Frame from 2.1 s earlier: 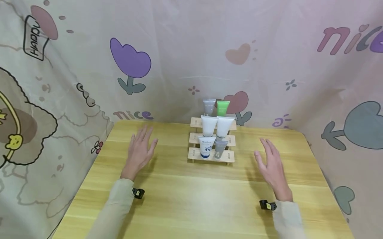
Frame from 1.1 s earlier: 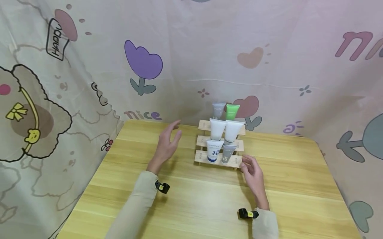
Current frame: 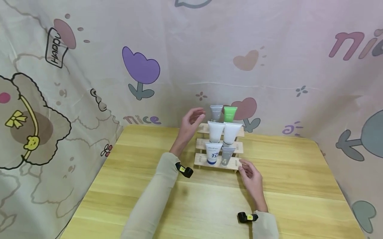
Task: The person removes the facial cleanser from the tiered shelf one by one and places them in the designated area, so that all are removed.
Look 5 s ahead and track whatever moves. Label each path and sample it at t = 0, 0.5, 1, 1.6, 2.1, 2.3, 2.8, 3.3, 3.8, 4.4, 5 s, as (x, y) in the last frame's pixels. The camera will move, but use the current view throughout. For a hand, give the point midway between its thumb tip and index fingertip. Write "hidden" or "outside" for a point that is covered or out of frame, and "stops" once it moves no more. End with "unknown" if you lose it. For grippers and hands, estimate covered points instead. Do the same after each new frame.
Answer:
gray tube with white cap: (215, 116) (215, 116) (216, 116) (210, 118) (202, 121) (198, 123) (190, 133) (185, 142) (186, 148) (189, 150) (190, 151)
left hand: (200, 112) (209, 114) (210, 117) (205, 120) (197, 123) (193, 125) (183, 134) (178, 143) (180, 149) (181, 149) (183, 150)

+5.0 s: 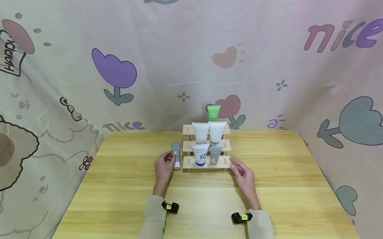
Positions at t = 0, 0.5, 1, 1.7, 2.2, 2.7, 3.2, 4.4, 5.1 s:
green tube: (213, 116) (213, 116) (213, 116) (213, 116) (213, 116) (213, 116) (213, 116) (210, 114) (181, 114)
left hand: (170, 155) (171, 155) (166, 152) (173, 127) (189, 112) (201, 108) (209, 106) (203, 106) (171, 102)

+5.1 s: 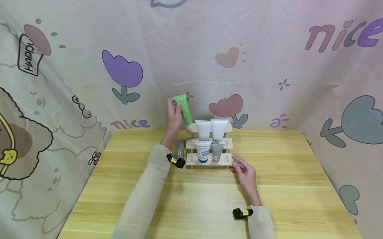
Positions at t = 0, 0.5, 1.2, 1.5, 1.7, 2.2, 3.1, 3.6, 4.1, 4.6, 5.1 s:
green tube: (185, 112) (178, 126) (173, 133) (171, 138) (169, 140) (168, 147) (167, 151) (168, 152) (167, 152) (167, 153) (164, 151)
left hand: (175, 100) (170, 112) (165, 124) (164, 132) (163, 134) (162, 143) (162, 146) (162, 146) (161, 147) (161, 150) (160, 146)

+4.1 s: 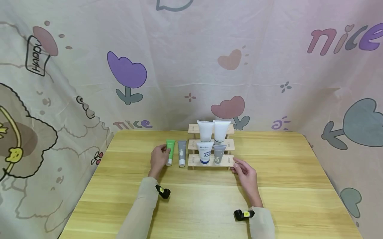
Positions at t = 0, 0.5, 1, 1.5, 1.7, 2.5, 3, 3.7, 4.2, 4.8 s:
white tube with dark green cap: (205, 134) (205, 134) (205, 134) (205, 134) (205, 134) (206, 134) (206, 134) (199, 131) (187, 132) (177, 140)
left hand: (163, 148) (162, 150) (163, 147) (175, 138) (182, 134) (198, 129) (201, 132) (194, 128) (181, 128) (169, 136)

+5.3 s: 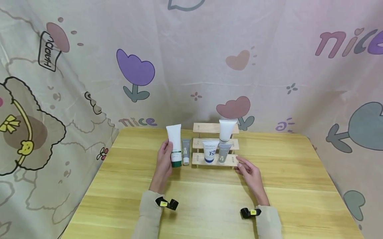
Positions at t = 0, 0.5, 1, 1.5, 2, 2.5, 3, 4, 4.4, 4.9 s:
white tube with dark green cap: (175, 145) (169, 151) (164, 151) (160, 150) stops
left hand: (166, 141) (161, 150) (155, 150) (152, 148) (154, 147) (153, 146) (151, 146) (152, 148) (160, 147) (179, 145)

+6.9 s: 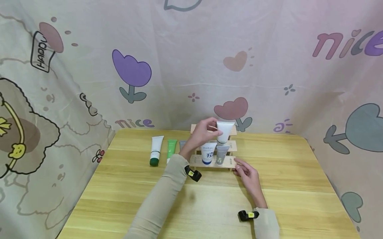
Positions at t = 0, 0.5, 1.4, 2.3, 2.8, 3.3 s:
white tube with dark green cap: (223, 135) (223, 135) (202, 127) (181, 137) (171, 151) (172, 158)
left hand: (218, 129) (218, 129) (196, 118) (174, 126) (164, 138) (164, 151)

